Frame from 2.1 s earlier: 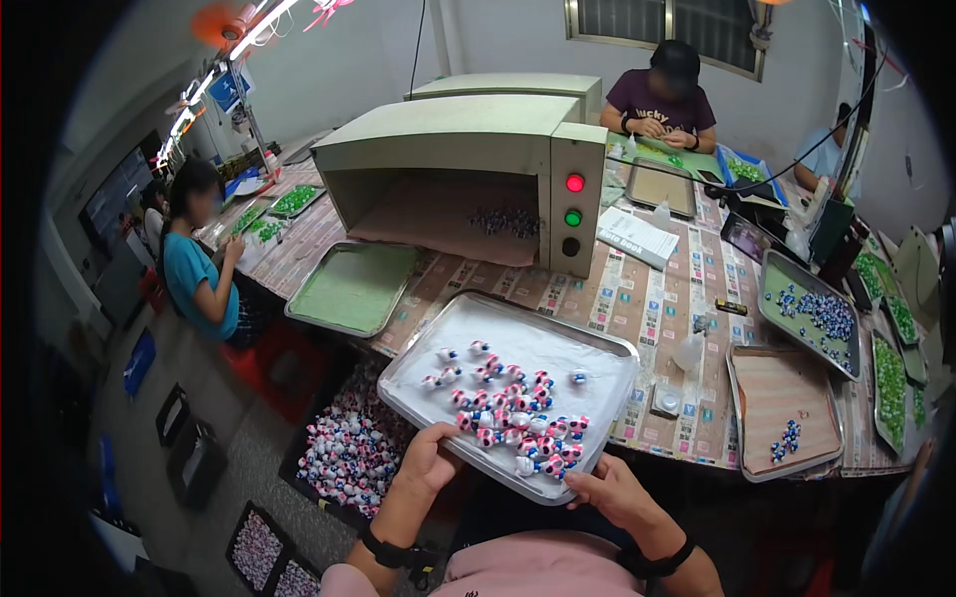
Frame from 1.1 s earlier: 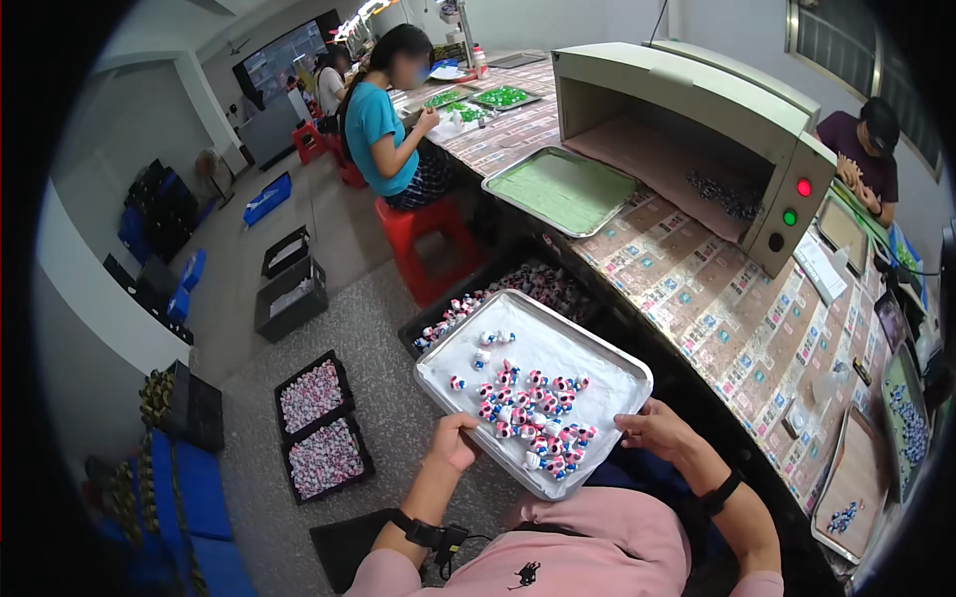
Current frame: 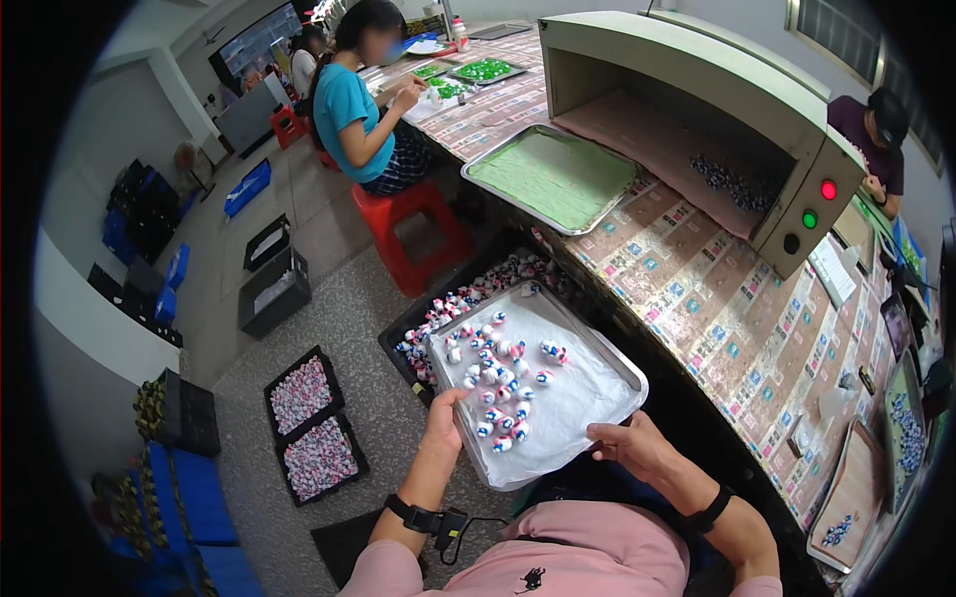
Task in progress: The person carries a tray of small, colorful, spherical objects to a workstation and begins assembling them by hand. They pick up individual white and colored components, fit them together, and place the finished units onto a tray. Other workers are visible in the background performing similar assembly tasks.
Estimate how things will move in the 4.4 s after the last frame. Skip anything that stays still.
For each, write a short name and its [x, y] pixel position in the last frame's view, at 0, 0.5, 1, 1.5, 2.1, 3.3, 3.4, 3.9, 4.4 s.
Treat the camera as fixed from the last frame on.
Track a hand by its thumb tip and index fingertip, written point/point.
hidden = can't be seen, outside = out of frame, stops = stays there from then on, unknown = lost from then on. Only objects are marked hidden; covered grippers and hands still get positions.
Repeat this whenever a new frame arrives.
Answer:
metal tray with white paper liner: [538, 384] [549, 391] [529, 368] [532, 379] [558, 402] [632, 316] [667, 353] [758, 440] [817, 506]
batch of pink, white and blue round toys: [500, 382] [477, 343] [460, 337] [460, 337] [460, 337] hidden hidden hidden hidden
left hand: [465, 394]/[477, 376] [463, 391]/[481, 383] [452, 391]/[470, 382] [462, 406]/[483, 397] [481, 423]/[506, 420] [587, 359]/[603, 346] [616, 347]/[629, 338] [748, 339]/[752, 346] [788, 362]/[789, 376]
right hand: [592, 429]/[588, 420] [599, 422]/[596, 409] [566, 367]/[570, 361] [563, 373]/[569, 369] [597, 401]/[604, 394] [733, 481]/[747, 436] [753, 467]/[762, 426] [783, 470]/[790, 426] [843, 516]/[851, 486]

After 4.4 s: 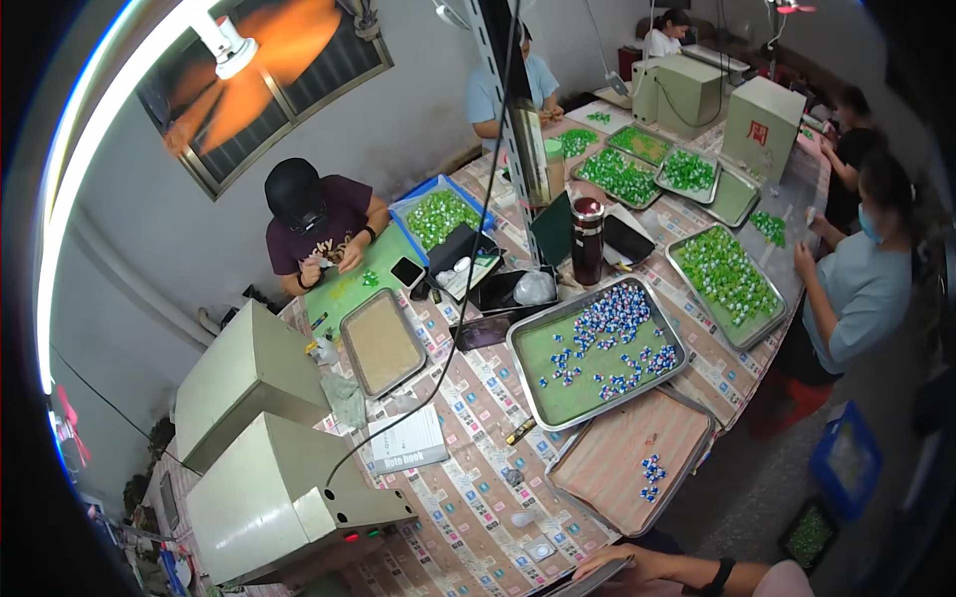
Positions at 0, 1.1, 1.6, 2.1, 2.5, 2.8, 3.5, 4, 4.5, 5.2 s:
metal tray with white paper liner: [586, 581] [778, 515] [856, 472] [892, 423] [911, 390] [906, 350] [913, 273] [915, 236] [906, 201] [890, 172]
left hand: [474, 576]/[486, 564] [784, 485]/[785, 482] [859, 431]/[857, 429] [895, 406]/[893, 403] [905, 362]/[905, 355] [899, 332]/[895, 328] [907, 252]/[906, 251] [911, 226]/[909, 226] [896, 199]/[894, 199] [889, 177]/[886, 177]
right hand: [599, 583]/[579, 575] [797, 537]/[789, 530] [850, 507]/[842, 509] [887, 494]/[883, 490] [908, 424]/[903, 425] [911, 381]/[907, 382] [926, 317]/[923, 320] [932, 264]/[931, 267] [921, 211]/[920, 215] [902, 178]/[899, 178]

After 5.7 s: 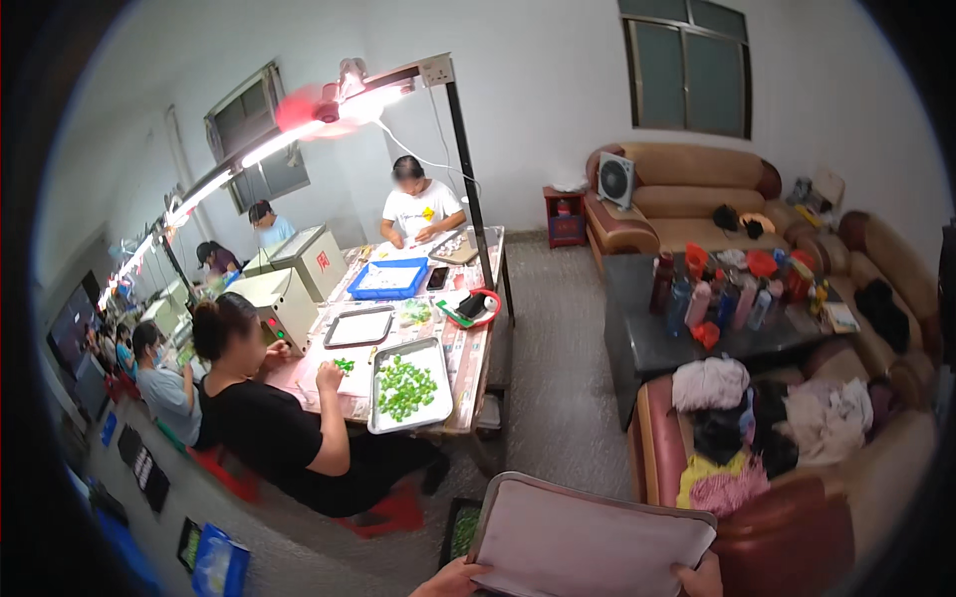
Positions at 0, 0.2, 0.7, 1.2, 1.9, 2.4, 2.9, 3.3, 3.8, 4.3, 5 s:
metal tray with white paper liner: [590, 545] [612, 465] [614, 348] [590, 284] [541, 250] [503, 240] [493, 236] [489, 233] [490, 232] hidden hidden
small white and pink round pieces: hidden hidden hidden hidden hidden [434, 246] [434, 246] [430, 254] [430, 261] [448, 244] [455, 239]
left hand: [492, 567]/[500, 559] [523, 508]/[530, 499] [549, 379]/[553, 375] [550, 307]/[552, 308] [520, 268]/[523, 274] [515, 258]/[516, 269] [519, 249]/[514, 264] [532, 238]/[526, 257] [539, 231]/[533, 251] unknown
right hand: [674, 569]/[681, 544] [696, 483]/[699, 463] [683, 345]/[679, 342] [641, 261]/[635, 265] [566, 232]/[565, 238] [497, 224]/[494, 224] [448, 249]/[443, 246] [434, 265]/[428, 261] [432, 270]/[428, 267] [453, 252]/[447, 251] [464, 247]/[458, 246]

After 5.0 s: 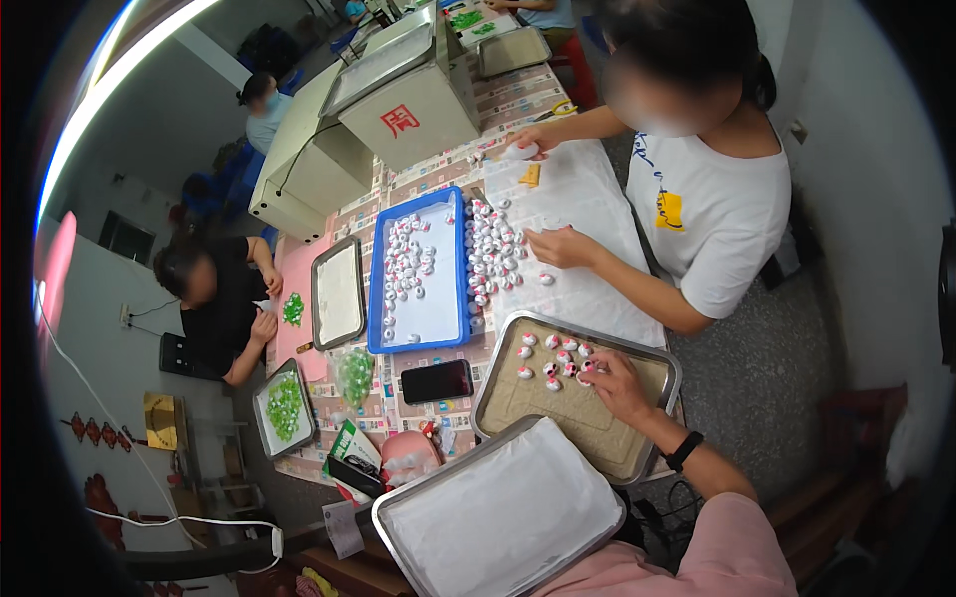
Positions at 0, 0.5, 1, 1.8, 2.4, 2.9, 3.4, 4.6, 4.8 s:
metal tray with white paper liner: hidden hidden [495, 512] [489, 513] [511, 483] [576, 414] [575, 394] stops
metal tray with brown paper liner: [577, 394] [577, 394] [577, 394] [576, 396] [687, 429] [762, 451] [695, 465] outside [347, 579]
small white and pink round piece: [547, 278] [541, 280] [563, 339] hidden hidden hidden hidden hidden hidden
right hand: [595, 384]/[582, 376] [542, 299]/[535, 281] [570, 345]/[563, 334] [645, 430]/[660, 413] [747, 461]/[744, 446] [801, 505]/[802, 492] [771, 489]/[771, 468] [415, 571]/[416, 564] [356, 557]/[359, 554]

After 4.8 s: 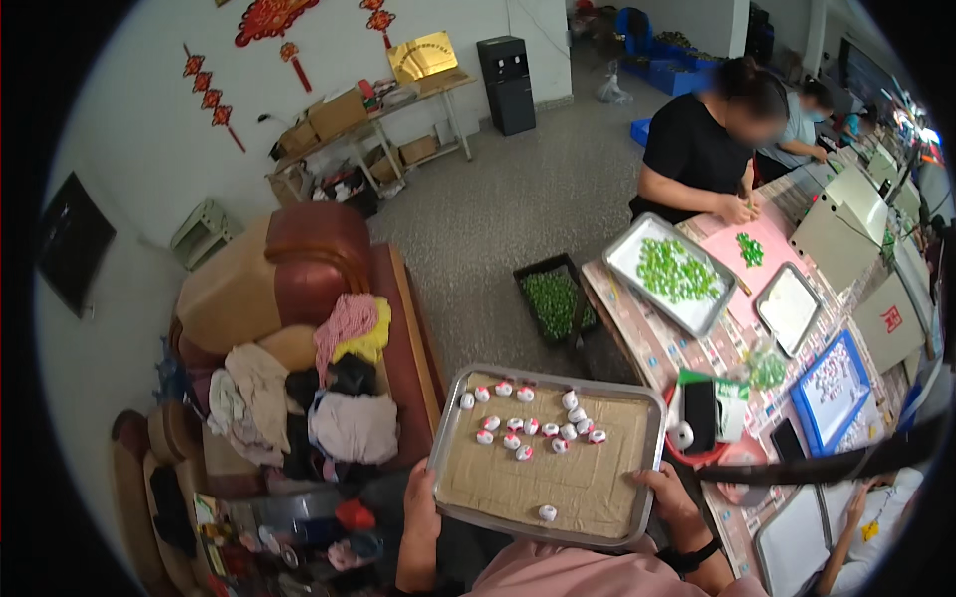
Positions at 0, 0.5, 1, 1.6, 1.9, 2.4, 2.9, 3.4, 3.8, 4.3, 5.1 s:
metal tray with brown paper liner: [547, 454] [498, 316] [455, 202] [475, 133] [504, 107] [561, 81] [634, 88] [682, 80] [711, 76] [737, 81] [777, 91]
left hand: [428, 470]/[433, 457] [405, 338]/[397, 330] [431, 208]/[432, 179] [475, 122]/[484, 116] [493, 94]/[499, 92] [556, 81]/[564, 78] [627, 72]/[632, 69] [676, 74]/[679, 65] [711, 75]/[715, 73] [732, 77]/[734, 70] [772, 89]/[774, 83]
right hand: [636, 474]/[626, 467] [575, 334]/[568, 334] [496, 231]/[496, 232] [493, 157]/[493, 161] [518, 128]/[517, 132] [569, 96]/[570, 100] [635, 102]/[635, 104] [688, 94]/[686, 95] [719, 89]/[719, 90] [747, 93]/[746, 94] [781, 100]/[781, 101]

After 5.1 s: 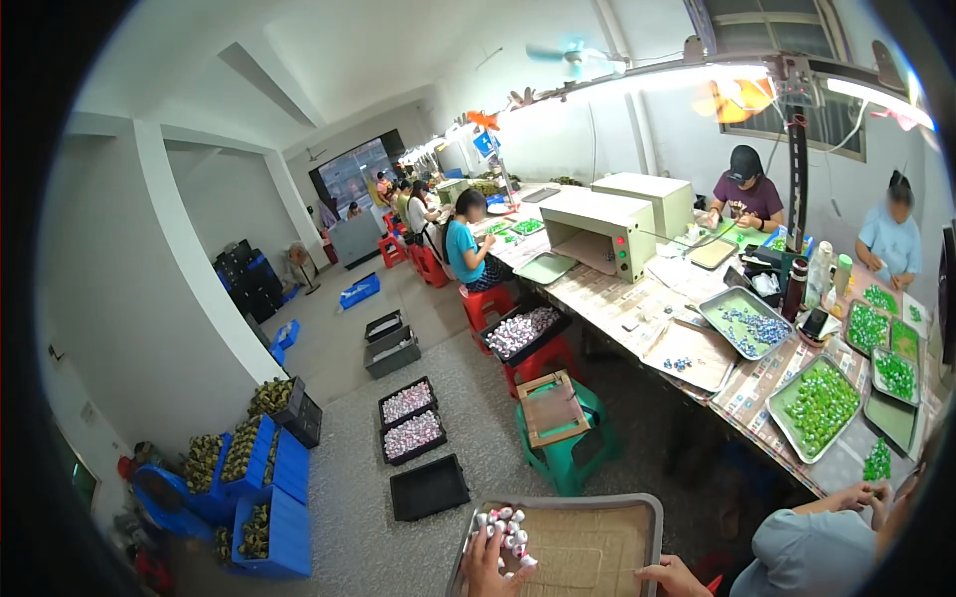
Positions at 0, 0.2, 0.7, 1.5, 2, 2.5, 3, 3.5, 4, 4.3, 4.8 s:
metal tray with brown paper liner: [560, 554] [541, 501] [547, 445] [585, 338] [597, 328] [608, 318] [601, 317] [597, 314] [598, 312] [597, 309] [603, 300]
left hand: [532, 564]/[498, 531] [506, 515]/[476, 479] [501, 454]/[479, 424] [538, 376]/[520, 361] [518, 403]/[511, 399] [518, 402]/[513, 401] [551, 409]/[542, 410] [543, 419]/[534, 417] [544, 431]/[540, 432] [556, 376]/[552, 380] [584, 308]/[585, 291]
right hand: [640, 570]/[637, 569] [614, 528]/[613, 527] [601, 473]/[601, 471] [626, 365]/[628, 365] [626, 348]/[620, 352] [628, 333]/[624, 337] [617, 336]/[634, 330] [614, 338]/[635, 330] [617, 338]/[634, 327] [614, 336]/[630, 325] [606, 326]/[620, 317]

